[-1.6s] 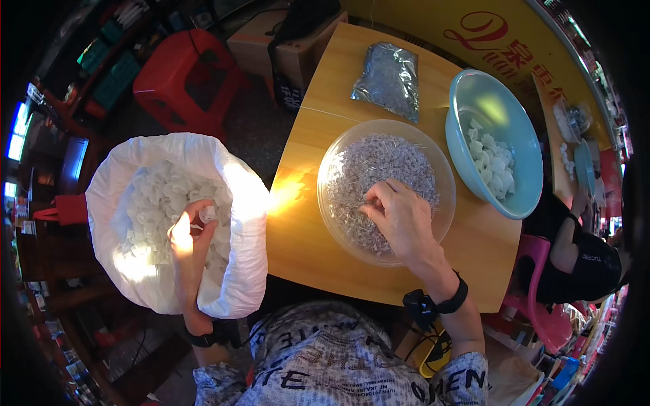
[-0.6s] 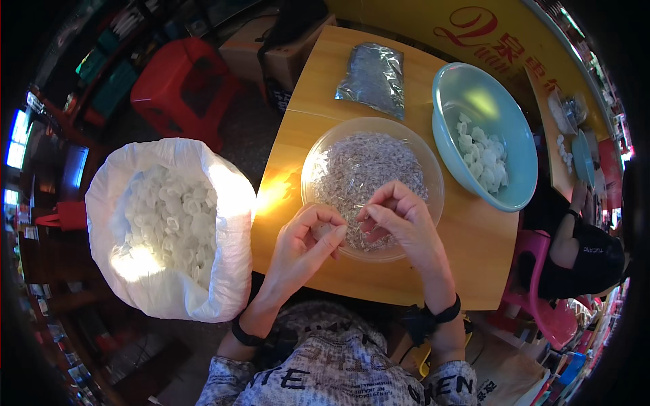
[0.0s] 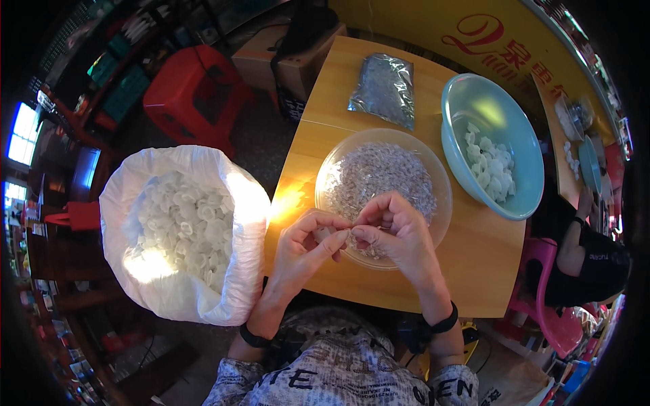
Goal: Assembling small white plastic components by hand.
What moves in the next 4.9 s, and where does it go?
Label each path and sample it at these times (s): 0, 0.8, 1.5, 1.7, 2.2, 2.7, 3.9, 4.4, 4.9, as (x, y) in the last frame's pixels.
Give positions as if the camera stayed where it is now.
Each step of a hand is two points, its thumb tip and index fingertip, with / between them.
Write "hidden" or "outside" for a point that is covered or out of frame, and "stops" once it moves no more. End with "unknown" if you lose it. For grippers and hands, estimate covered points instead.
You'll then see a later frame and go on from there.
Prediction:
white plastic cap: (324, 234) (317, 221) (314, 214) (313, 207) (307, 198) (296, 195) (299, 200) (302, 205) (316, 215)
tiny clear bulb with wire leads: (352, 227) (345, 220) (332, 213) (328, 210) (318, 205) (309, 196) (310, 200) (312, 203) (325, 213)
left hand: (343, 234)/(345, 226) (309, 211)/(326, 196) (311, 220)/(311, 200) (305, 211)/(307, 194) (310, 217)/(298, 185) (289, 202)/(289, 177) (292, 212)/(292, 186) (299, 221)/(296, 192) (316, 230)/(313, 198)
right hand: (358, 230)/(367, 216) (352, 226)/(353, 219) (330, 214)/(329, 207) (332, 214)/(331, 209) (330, 211)/(328, 208) (319, 207)/(318, 198) (320, 207)/(317, 199) (322, 207)/(321, 203) (335, 217)/(332, 212)

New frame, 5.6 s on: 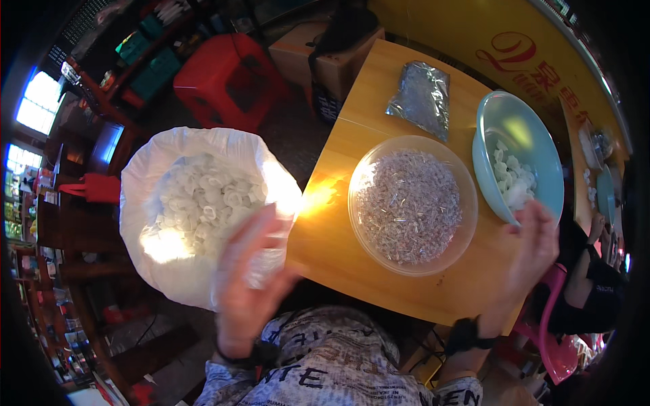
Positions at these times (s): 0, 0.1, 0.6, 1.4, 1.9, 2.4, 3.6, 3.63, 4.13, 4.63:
white plastic cap: (518, 197) (544, 192) hidden hidden hidden hidden hidden hidden hidden hidden
white plastic cap: hidden hidden hidden (208, 214) (357, 247) hidden (360, 222) (360, 222) (347, 225) (346, 220)
tiny clear bulb with wire leads: hidden hidden hidden hidden (383, 249) (376, 250) hidden hidden (362, 227) (364, 226)
left hand: (300, 264)/(272, 215) (233, 242)/(216, 204) (259, 232)/(246, 197) (209, 219)/(208, 202) (371, 258)/(379, 247) (373, 251)/(374, 245) (346, 219)/(355, 204) (345, 220)/(357, 204) (340, 226)/(346, 202) (346, 232)/(348, 197)
right hand: (532, 208)/(528, 203) (558, 200)/(557, 195) (533, 191)/(537, 187) (421, 208)/(417, 204) (401, 236)/(403, 196) (381, 254)/(374, 221) (376, 243)/(376, 234) (378, 242)/(377, 233) (375, 233)/(370, 224) (377, 230)/(371, 223)

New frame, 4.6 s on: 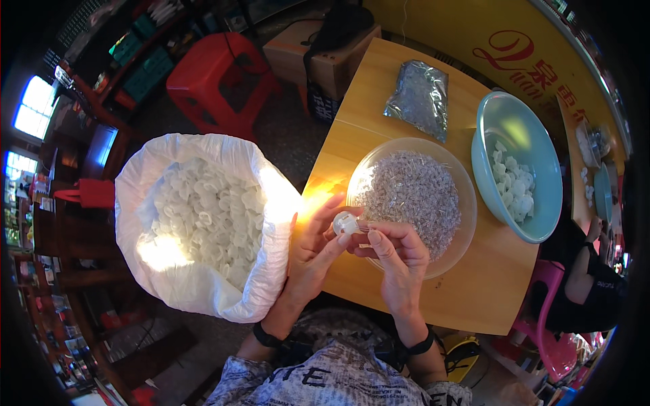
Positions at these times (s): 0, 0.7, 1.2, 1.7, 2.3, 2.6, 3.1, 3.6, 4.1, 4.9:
white plastic cap: (345, 224) (343, 220) (343, 220) (342, 220) (342, 221) (320, 213) (309, 208) (309, 209) (313, 212) (321, 220)
tiny clear bulb with wire leads: (364, 230) hidden hidden hidden hidden (333, 217) (322, 213) (321, 213) (326, 214) (334, 215)
left hand: (346, 236)/(348, 200) (337, 229)/(344, 204) (338, 229)/(344, 203) (337, 231)/(342, 204) (337, 230)/(341, 203) (319, 225)/(326, 199) (305, 220)/(313, 198) (305, 220)/(313, 198) (307, 224)/(308, 199) (322, 235)/(317, 206)
right hand: (377, 235)/(371, 227) (365, 231)/(363, 222) (364, 231)/(362, 221) (363, 231)/(361, 221) (361, 231)/(360, 222) (341, 229)/(342, 218) (329, 224)/(328, 215) (330, 222)/(328, 215) (333, 221)/(331, 214) (345, 221)/(342, 215)

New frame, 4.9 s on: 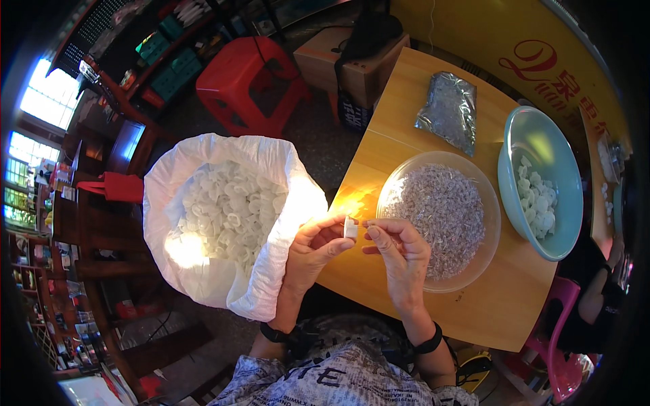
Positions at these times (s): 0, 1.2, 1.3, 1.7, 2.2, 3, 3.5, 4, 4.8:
white plastic cap: (350, 228) (373, 246) (376, 246) (389, 252) (548, 205) hidden hidden hidden hidden
white plastic cap: hidden hidden hidden hidden hidden hidden (240, 238) (375, 297) hidden
tiny clear bulb with wire leads: (364, 224) (383, 246) (385, 247) hidden hidden hidden hidden hidden hidden
tiny clear bulb with wire leads: hidden hidden hidden hidden hidden hidden hidden (422, 230) (414, 246)
left hand: (350, 243)/(347, 215) (371, 260)/(373, 227) (373, 263)/(376, 230) (386, 268)/(389, 236) (248, 242)/(232, 210) (266, 226)/(258, 207) (251, 242)/(243, 230) (386, 302)/(392, 290) (408, 249)/(409, 241)
right hand: (374, 231)/(371, 225) (389, 248)/(387, 241) (391, 250)/(389, 242) (402, 256)/(400, 250) (557, 210)/(557, 209) (405, 213)/(408, 206) (423, 207)/(428, 208) (434, 221)/(430, 216) (417, 254)/(421, 211)

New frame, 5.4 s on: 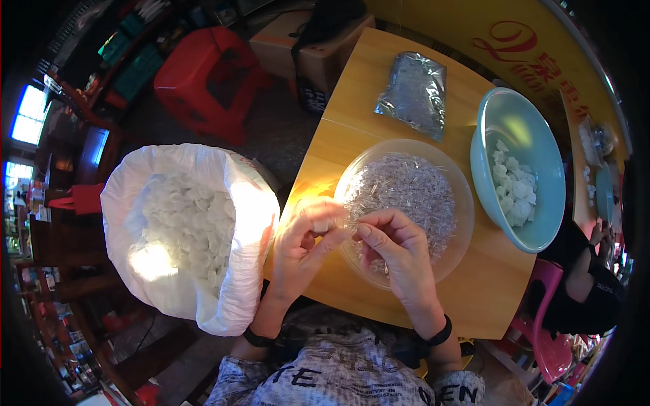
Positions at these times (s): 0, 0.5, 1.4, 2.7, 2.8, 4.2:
white plastic cap: hidden (314, 214) (308, 205) (303, 207) (303, 206) (348, 252)
tiny clear bulb with wire leads: (352, 226) (321, 222) (325, 212) (317, 211) (317, 210) (360, 253)
left hand: (342, 235)/(344, 219) (313, 221)/(316, 196) (307, 216)/(305, 193) (299, 219)/(301, 191) (299, 219)/(301, 191) (349, 268)/(349, 226)
right hand: (367, 229)/(360, 230) (330, 230)/(332, 219) (334, 219)/(333, 213) (325, 218)/(324, 214) (325, 218)/(325, 214) (368, 259)/(366, 251)

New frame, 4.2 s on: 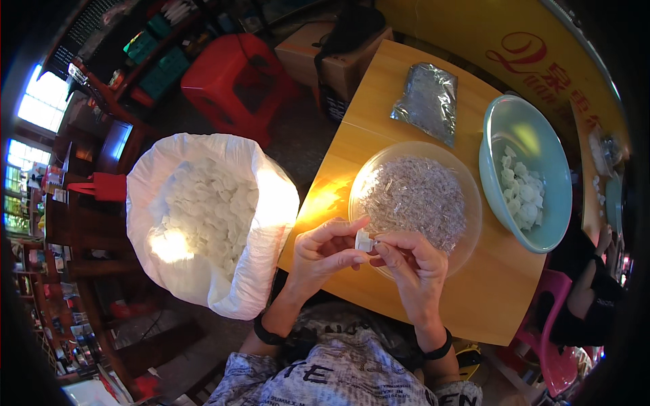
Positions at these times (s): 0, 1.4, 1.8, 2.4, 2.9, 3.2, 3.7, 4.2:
white plastic cap: hidden hidden hidden (339, 281) (352, 238) (344, 234) (346, 235) (351, 219)
tiny clear bulb with wire leads: hidden (402, 208) (397, 213) (388, 224) (380, 233) (371, 230) (372, 234) (367, 228)
left hand: (363, 257)/(365, 219) (251, 221)/(242, 196) (228, 221)/(219, 204) (340, 298)/(333, 264) (367, 243)/(373, 229) (365, 240)/(365, 226) (362, 237)/(364, 232) (357, 229)/(357, 198)
right hand: (382, 248)/(380, 241) (413, 211)/(412, 206) (406, 208)/(405, 205) (416, 239)/(416, 232) (394, 241)/(390, 231) (383, 237)/(380, 227) (382, 238)/(378, 230) (378, 236)/(376, 229)

